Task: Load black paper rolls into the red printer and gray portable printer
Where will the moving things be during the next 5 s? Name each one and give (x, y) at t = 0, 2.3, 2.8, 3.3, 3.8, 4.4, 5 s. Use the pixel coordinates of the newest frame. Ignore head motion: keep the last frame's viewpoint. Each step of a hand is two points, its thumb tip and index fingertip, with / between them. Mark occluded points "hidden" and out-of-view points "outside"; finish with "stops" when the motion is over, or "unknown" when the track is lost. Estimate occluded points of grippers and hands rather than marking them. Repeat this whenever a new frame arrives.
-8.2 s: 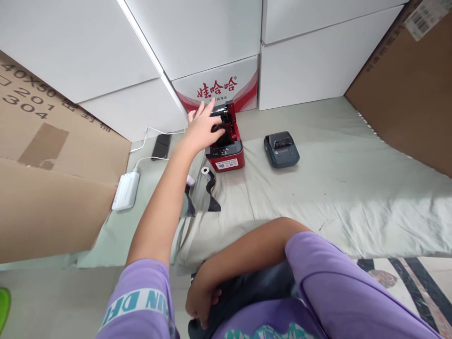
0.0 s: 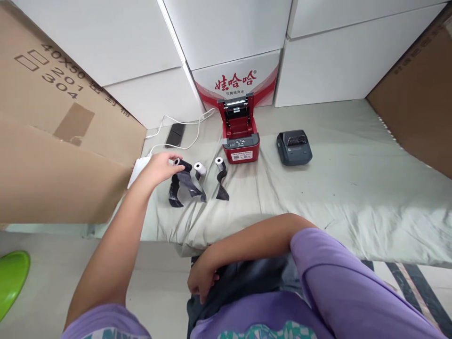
thick black paper roll: (181, 165) hidden hidden hidden hidden hidden (190, 173)
slim black paper roll with white core: (220, 165) (241, 132) (240, 131) (242, 135) (241, 137) hidden hidden
left hand: (185, 168)/(183, 160) (241, 135)/(244, 131) (240, 136)/(246, 127) (239, 138)/(245, 133) (247, 102)/(247, 98) (248, 128)/(240, 138) (254, 128)/(244, 140)

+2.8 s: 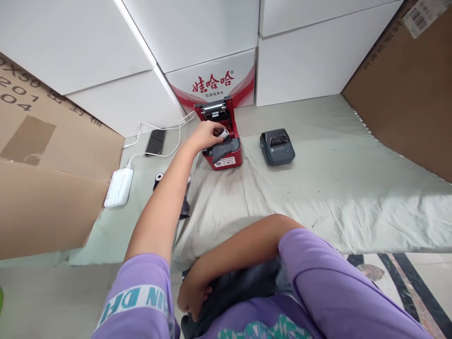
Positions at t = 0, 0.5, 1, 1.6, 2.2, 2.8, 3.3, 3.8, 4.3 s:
left hand: (222, 139)/(227, 130) (222, 141)/(227, 136) (223, 106)/(224, 101) (227, 132)/(222, 142) (232, 132)/(225, 144) (264, 166)/(267, 146) (257, 169)/(262, 157) stops
right hand: (197, 326)/(199, 306) (195, 327)/(198, 307) (196, 327)/(199, 307) (200, 317)/(201, 306) (190, 331)/(198, 316) (275, 143)/(290, 128) (262, 158)/(283, 129) (262, 159)/(285, 130) (285, 141)/(300, 130)

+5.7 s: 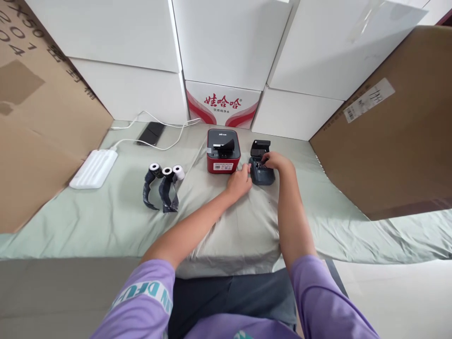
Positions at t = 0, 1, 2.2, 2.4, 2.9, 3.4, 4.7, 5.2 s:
gray portable printer: (261, 168) hidden (255, 175) (260, 167) (261, 168) (260, 168) (262, 171) (261, 173)
thick black paper roll: (168, 174) (168, 174) (228, 130) (280, 148) (267, 157) (263, 158) hidden hidden
nearly empty black paper roll: (262, 161) (194, 166) (194, 174) stops
right hand: (267, 167)/(261, 163) (201, 169)/(194, 164) (230, 138)/(228, 127) (278, 151)/(278, 142) (267, 161)/(264, 152) (265, 162)/(261, 153) (271, 157)/(266, 152) (265, 165)/(268, 153)

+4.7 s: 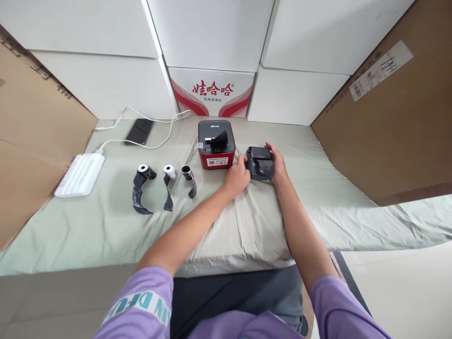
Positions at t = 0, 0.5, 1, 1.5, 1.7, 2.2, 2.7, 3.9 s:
right hand: (270, 147)/(264, 142) (264, 155)/(266, 142) stops

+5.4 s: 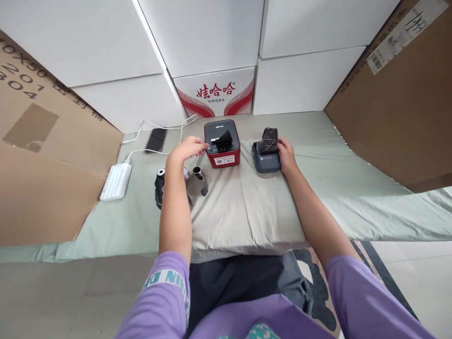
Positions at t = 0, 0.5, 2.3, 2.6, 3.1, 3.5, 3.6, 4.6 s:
nearly empty black paper roll: (198, 173) (198, 173) (198, 173) (198, 173) (197, 168) (202, 142) (210, 133) (222, 139)

